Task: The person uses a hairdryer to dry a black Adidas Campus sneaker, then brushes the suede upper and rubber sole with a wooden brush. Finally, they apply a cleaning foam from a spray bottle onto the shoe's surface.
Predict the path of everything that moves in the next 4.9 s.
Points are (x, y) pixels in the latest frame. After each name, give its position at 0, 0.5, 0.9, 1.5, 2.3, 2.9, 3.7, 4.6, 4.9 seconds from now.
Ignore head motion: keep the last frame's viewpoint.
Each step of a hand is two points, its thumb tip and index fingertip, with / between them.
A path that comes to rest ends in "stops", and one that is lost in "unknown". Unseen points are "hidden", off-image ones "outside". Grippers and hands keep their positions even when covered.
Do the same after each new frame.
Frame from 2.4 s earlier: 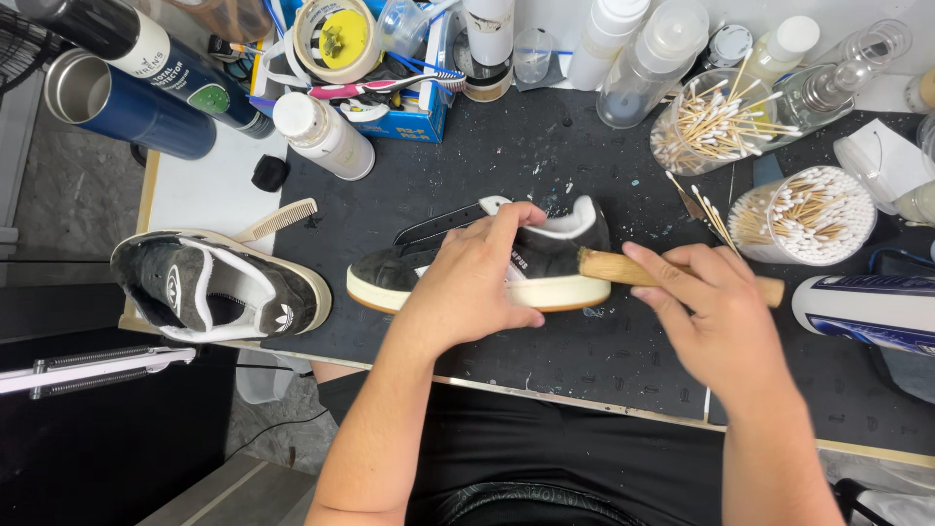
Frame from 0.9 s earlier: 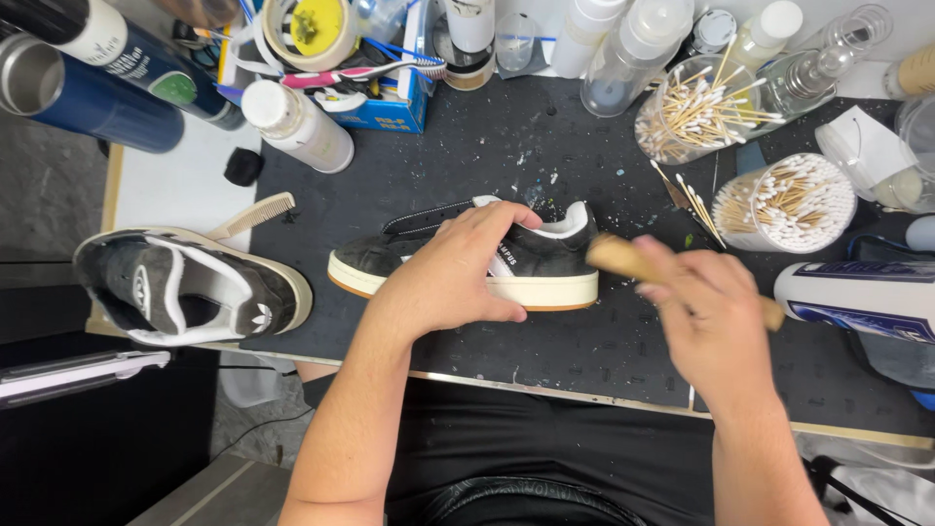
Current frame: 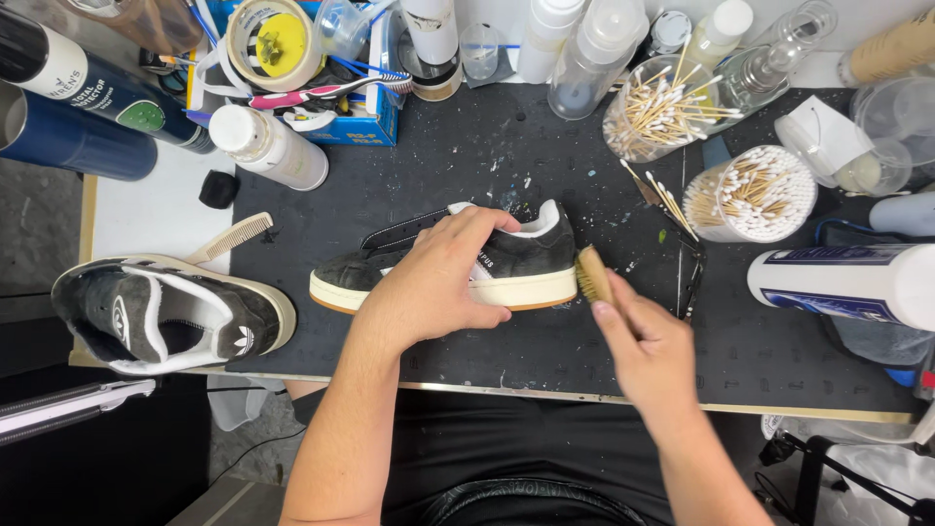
wooden brush: (614, 310) (618, 274) (597, 288) (591, 289) (604, 264) (601, 255) (598, 276) (614, 248) (607, 246)
left hand: (499, 320)/(513, 228) (505, 324)/(515, 231) (505, 327)/(516, 236) (505, 326)/(513, 235) (506, 324)/(517, 235) (507, 327)/(518, 238) (511, 337)/(526, 257) (503, 320)/(484, 217) (491, 313)/(460, 223)
right hand: (598, 304)/(608, 269) (607, 268)/(610, 236) (580, 293)/(588, 251) (573, 292)/(582, 251) (588, 255)/(593, 219) (591, 245)/(593, 212) (581, 283)/(600, 237) (613, 283)/(622, 228) (605, 282)/(616, 238)

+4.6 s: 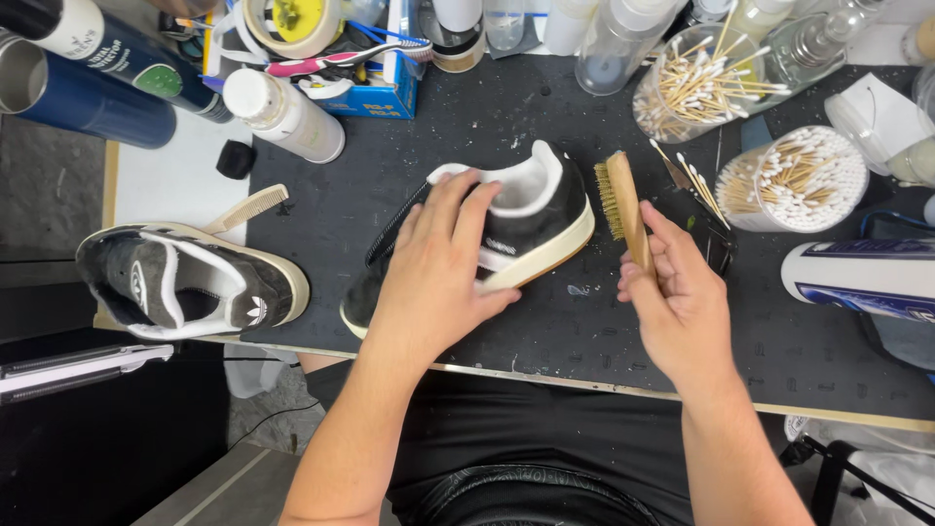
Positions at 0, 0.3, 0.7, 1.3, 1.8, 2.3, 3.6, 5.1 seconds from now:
wooden brush: (633, 228) (625, 227) (600, 218) (591, 226) (531, 263) (529, 270) (653, 248) (654, 256)
left hand: (513, 301)/(494, 193) (500, 294)/(470, 199) (505, 294)/(471, 189) (508, 294)/(471, 191) (507, 292)/(474, 192) (509, 296)/(475, 196) (508, 289)/(479, 187) (513, 300)/(481, 199)
right hand: (630, 265)/(642, 207) (621, 265)/(635, 218) (595, 260)/(609, 209) (585, 262)/(591, 225) (537, 306)/(537, 268) (540, 315)/(540, 278) (662, 290)/(666, 252) (662, 296)/(666, 262)

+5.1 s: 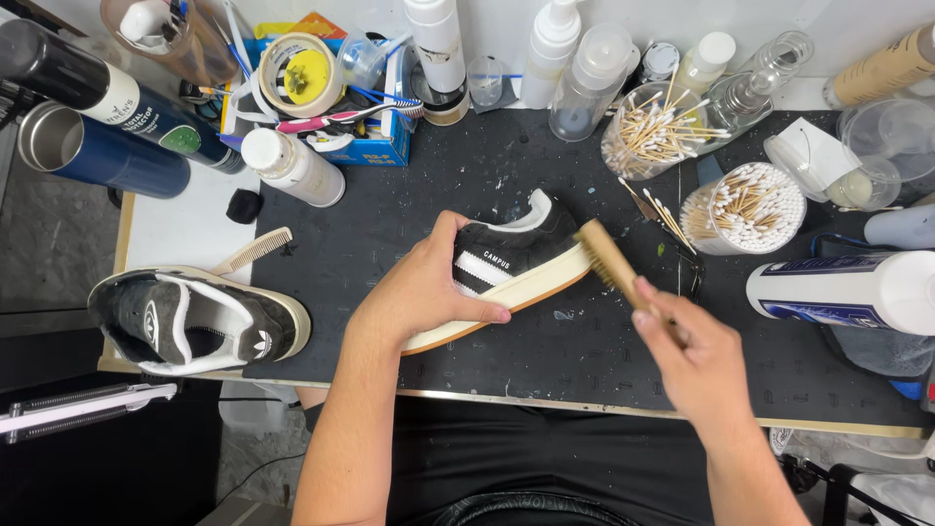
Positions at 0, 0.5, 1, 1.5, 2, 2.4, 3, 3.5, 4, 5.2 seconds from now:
black Adidas Campus sneaker: (475, 272) (476, 273) (474, 271) (455, 266) (464, 275) (464, 268) (468, 278) (478, 278) (481, 277) (487, 276)
wooden brush: (631, 283) (620, 280) (623, 273) (584, 278) (514, 302) (521, 306) (591, 317) (569, 313) (552, 342) (564, 331)
left hand: (506, 324)/(474, 234) (505, 322)/(474, 233) (503, 323)/(472, 234) (504, 304)/(430, 246) (496, 315)/(445, 248) (487, 318)/(421, 242) (517, 262)/(504, 268) (525, 257)/(504, 279) (525, 266)/(502, 276) (528, 271)/(509, 280)
right hand: (640, 319)/(643, 289) (628, 320)/(629, 295) (626, 304)/(629, 271) (586, 313)/(593, 273) (528, 341)/(525, 304) (535, 343)/(530, 307) (596, 330)/(597, 299) (564, 330)/(569, 292) (539, 355)/(545, 322) (546, 345)/(554, 307)

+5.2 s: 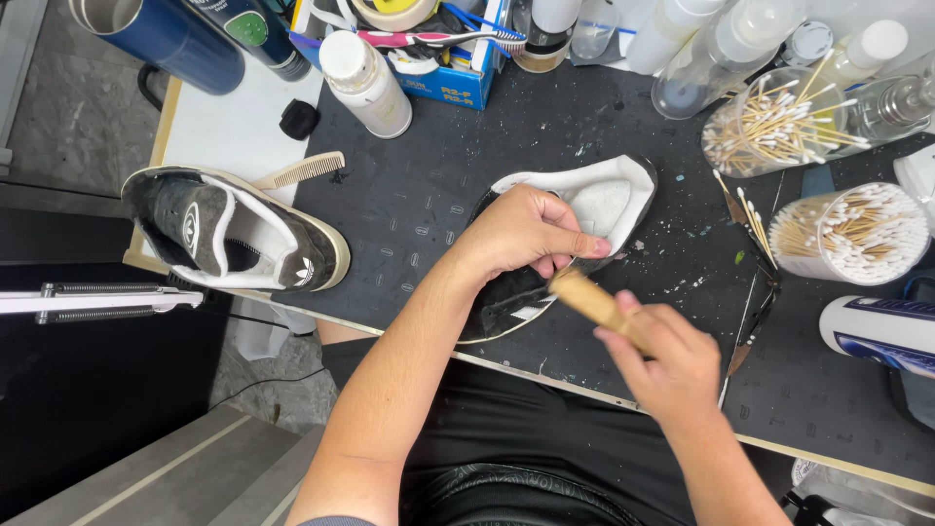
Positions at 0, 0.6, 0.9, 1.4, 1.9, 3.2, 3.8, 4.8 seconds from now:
black Adidas Campus sneaker: (552, 245) (552, 242) (546, 245) (547, 250) (548, 251) (546, 255) (547, 255) (541, 262)
wooden brush: (624, 320) (649, 294) (629, 298) (600, 319) (571, 345) (620, 298) (609, 333) (654, 260)
left hand: (602, 248)/(575, 255) (595, 266)/(569, 241) (588, 246)/(567, 235) (587, 246)/(567, 231) (584, 245)/(566, 233) (580, 246)/(567, 230) (579, 246)/(568, 230) (553, 225)/(552, 221)
right hand: (599, 330)/(620, 292) (623, 307)/(639, 275) (604, 304)/(618, 269) (580, 329)/(591, 307) (551, 357)/(557, 326) (594, 313)/(596, 276) (590, 350)/(585, 311) (638, 273)/(668, 244)

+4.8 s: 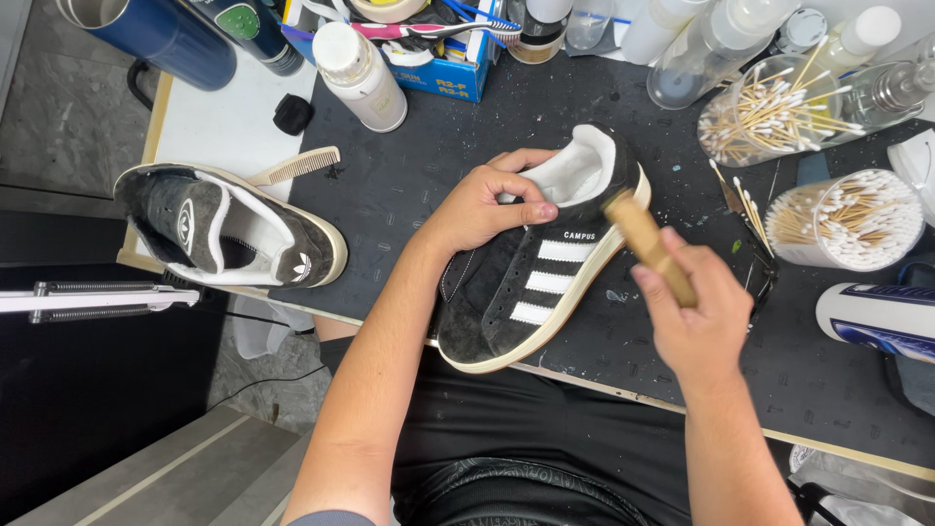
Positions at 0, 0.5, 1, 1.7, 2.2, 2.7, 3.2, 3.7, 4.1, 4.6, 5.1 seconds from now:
black Adidas Campus sneaker: (541, 254) (543, 261) (558, 239) (566, 244) (561, 244) (570, 233) stops
wooden brush: (653, 253) (602, 345) (607, 366) (608, 378) (704, 371) (665, 357) (659, 353) (699, 376) (703, 386) (735, 331) (687, 316)
left hand: (553, 218)/(552, 214) (566, 235)/(552, 232) (588, 205)/(556, 209) (607, 222)/(578, 210) (587, 293)/(595, 254) (641, 265)/(587, 212) (640, 266)/(579, 223) (640, 262)/(577, 221) (641, 264)/(577, 224) stops
right hand: (637, 266)/(667, 237) (581, 360)/(587, 316) (589, 376)/(589, 341) (600, 392)/(586, 360) (692, 385)/(689, 336) (648, 365)/(658, 315) (644, 368)/(653, 313) (668, 389)/(661, 341) (659, 401)/(623, 368) (722, 343)/(732, 286) (601, 346)/(641, 275)

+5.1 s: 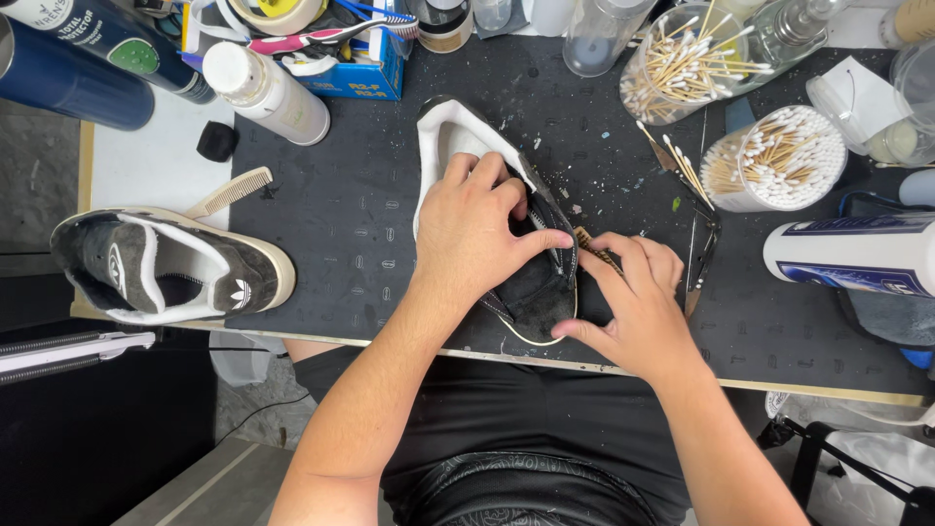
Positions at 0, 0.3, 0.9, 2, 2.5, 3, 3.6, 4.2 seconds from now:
black Adidas Campus sneaker: (498, 222) (501, 220) (499, 219) (497, 245) (498, 242) (481, 232) (501, 272) (506, 268)
wooden brush: (631, 289) (652, 286) (697, 280) stops
left hand: (569, 250)/(511, 219) (570, 245)/(510, 216) (501, 186)/(505, 178) (495, 235)/(472, 198) (487, 255)/(510, 196) (434, 225)/(417, 185) (472, 206)/(498, 186) (465, 367)/(418, 283)
right hand: (553, 334)/(580, 255) (546, 291)/(576, 247) (541, 295)/(568, 259) (517, 318)/(565, 231) (556, 259)/(560, 220) (530, 290)/(537, 234) (591, 235)/(619, 191) (614, 235)/(627, 193)

